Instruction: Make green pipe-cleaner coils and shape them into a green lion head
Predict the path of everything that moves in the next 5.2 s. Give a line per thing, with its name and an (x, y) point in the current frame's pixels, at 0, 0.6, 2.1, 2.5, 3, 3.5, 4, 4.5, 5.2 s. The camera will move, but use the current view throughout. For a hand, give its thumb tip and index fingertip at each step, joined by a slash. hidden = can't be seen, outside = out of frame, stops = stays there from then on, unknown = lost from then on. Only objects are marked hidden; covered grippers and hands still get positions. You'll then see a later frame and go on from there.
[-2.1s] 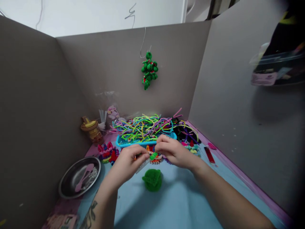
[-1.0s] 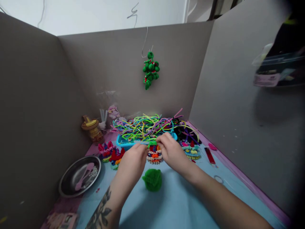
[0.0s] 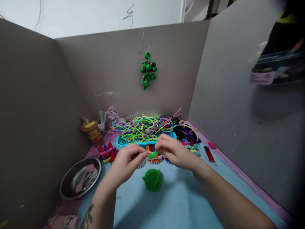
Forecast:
coiled green pipe cleaner: (152, 155) (152, 144) (155, 157) (153, 146) (152, 143) (149, 144) (149, 152) (150, 148) (149, 146)
translucent white stick: (147, 159) (146, 142) (147, 164) (148, 146) (147, 144) (148, 144) (154, 156) (154, 151) (152, 146)
left hand: (147, 153)/(147, 160) (148, 148)/(150, 155) (147, 155)/(147, 162) (148, 150)/(150, 153) (146, 145)/(148, 156) (142, 140)/(144, 154) (143, 147)/(143, 159) (142, 146)/(144, 149) (142, 145)/(144, 150)
right hand: (162, 150)/(157, 155) (155, 144)/(157, 145) (159, 149)/(159, 155) (155, 145)/(156, 145) (162, 142)/(158, 143) (160, 149)/(153, 147) (153, 154)/(152, 159) (154, 152)/(156, 155) (151, 149)/(153, 151)

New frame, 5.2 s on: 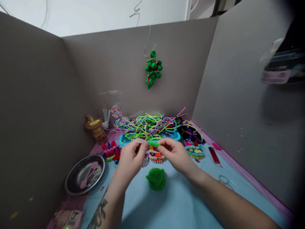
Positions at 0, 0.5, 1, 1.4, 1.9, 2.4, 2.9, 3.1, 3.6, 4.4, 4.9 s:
translucent white stick: (157, 145) (157, 146) (158, 148) (157, 150) (162, 144) (161, 148) (162, 146) (163, 147) (165, 142) (160, 147) (159, 144)
left hand: (147, 143)/(149, 148) (146, 140)/(146, 151) (146, 142)/(149, 144) (151, 146)/(155, 146) (147, 144)/(147, 144) (145, 144)/(143, 147) (144, 146)/(143, 144) (144, 144)/(143, 144) (148, 148)/(143, 153) (153, 147)/(156, 150) (154, 146)/(155, 150)
right hand: (157, 147)/(157, 149) (161, 147)/(158, 149) (156, 150)/(156, 143) (157, 147)/(161, 156) (160, 141)/(159, 150) (158, 144)/(163, 153) (161, 142)/(160, 151) (162, 143)/(161, 151) (163, 141)/(166, 148) (158, 145)/(164, 153) (159, 145)/(159, 148)

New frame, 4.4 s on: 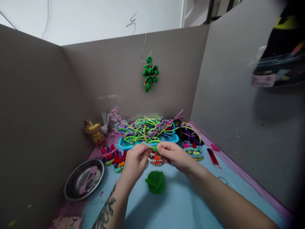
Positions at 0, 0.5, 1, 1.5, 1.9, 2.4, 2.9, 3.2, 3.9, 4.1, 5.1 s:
right hand: (155, 148)/(162, 156) (156, 148)/(156, 152) (159, 150)/(157, 153) (155, 147)/(160, 154) (156, 146)/(160, 153) (157, 147)/(159, 150) (157, 150)/(158, 151) (154, 151)/(155, 155) (158, 147)/(156, 150) (158, 148)/(155, 148) (153, 150)/(158, 157)

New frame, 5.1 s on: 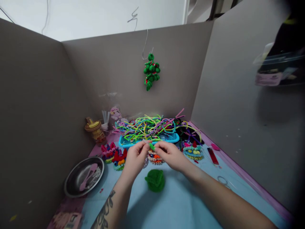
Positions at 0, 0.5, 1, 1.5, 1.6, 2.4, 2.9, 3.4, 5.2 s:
coiled green pipe cleaner: (152, 147) (154, 147) (145, 146) (144, 144) (143, 145) (97, 137) (93, 133) (91, 133) (59, 149)
translucent white stick: (155, 149) (156, 148) (151, 149) (151, 147) (150, 148) (105, 150) (101, 146) (99, 147) (66, 149)
left hand: (149, 145)/(152, 147) (150, 144)/(152, 149) (139, 139)/(140, 143) (148, 143)/(147, 143) (146, 143)/(144, 142) (99, 136)/(101, 133) (96, 134)/(100, 129) (94, 135)/(98, 129) (74, 138)/(75, 141)
right hand: (154, 149)/(158, 155) (155, 149)/(156, 152) (153, 149)/(151, 149) (152, 149)/(150, 150) (152, 150)/(150, 150) (157, 138)/(156, 140) (141, 139)/(137, 141) (140, 120)/(142, 121) (148, 138)/(141, 131)

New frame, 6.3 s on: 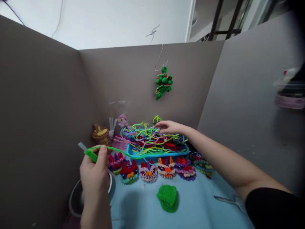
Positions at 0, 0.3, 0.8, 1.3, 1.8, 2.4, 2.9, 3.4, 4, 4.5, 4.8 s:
coiled green pipe cleaner: (91, 155) (149, 168) (158, 194) (159, 203) outside outside outside outside outside (210, 218) (205, 222)
translucent white stick: (99, 161) (149, 170) (156, 222) (156, 225) outside outside outside outside outside outside outside
long green pipe cleaner: (114, 149) (175, 171) (232, 186) (206, 191) (240, 218) outside outside outside (179, 208) (178, 209) (170, 207)
left hand: (106, 147)/(105, 148) (161, 161)/(160, 163) (167, 198)/(164, 195) (170, 202)/(163, 204) (178, 219)/(178, 215) outside/(197, 225) outside outside (197, 220)/(189, 217) (205, 213)/(199, 209) (200, 214)/(194, 209)
right hand: (161, 133)/(155, 128) (175, 174)/(166, 153) (194, 191)/(190, 189) (178, 207)/(174, 208) (203, 216)/(196, 218) (204, 226)/outside outside outside outside/(205, 214) outside/(202, 207) outside/(198, 207)

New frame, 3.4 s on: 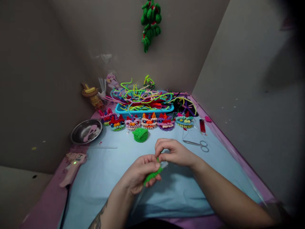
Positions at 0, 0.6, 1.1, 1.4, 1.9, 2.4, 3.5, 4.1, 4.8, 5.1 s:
coiled green pipe cleaner: (152, 176) (147, 149) (156, 139) (153, 141) (132, 146) (135, 147) (148, 146) (150, 150) stops
translucent white stick: (146, 183) (149, 157) (159, 147) (161, 156) (143, 150) (144, 150) (149, 148) (152, 152) stops
long green pipe cleaner: (159, 161) (134, 132) (133, 133) (128, 133) (102, 153) (103, 164) (117, 157) (115, 153) (114, 155) (113, 155)
left hand: (162, 163)/(158, 165) (144, 138)/(143, 139) (152, 135)/(151, 135) (150, 137)/(148, 135) (120, 141)/(119, 144) (128, 144)/(125, 147) (141, 147)/(138, 145) (139, 145)/(142, 148) (147, 150)/(147, 147) (148, 149)/(149, 152)
right hand: (156, 158)/(157, 160) (160, 151)/(155, 138) (157, 145)/(153, 133) (154, 148)/(151, 135) (149, 155)/(148, 156) (150, 153)/(148, 156) (149, 149)/(146, 145) (149, 150)/(148, 147) (151, 147)/(151, 146) (148, 152)/(151, 150)

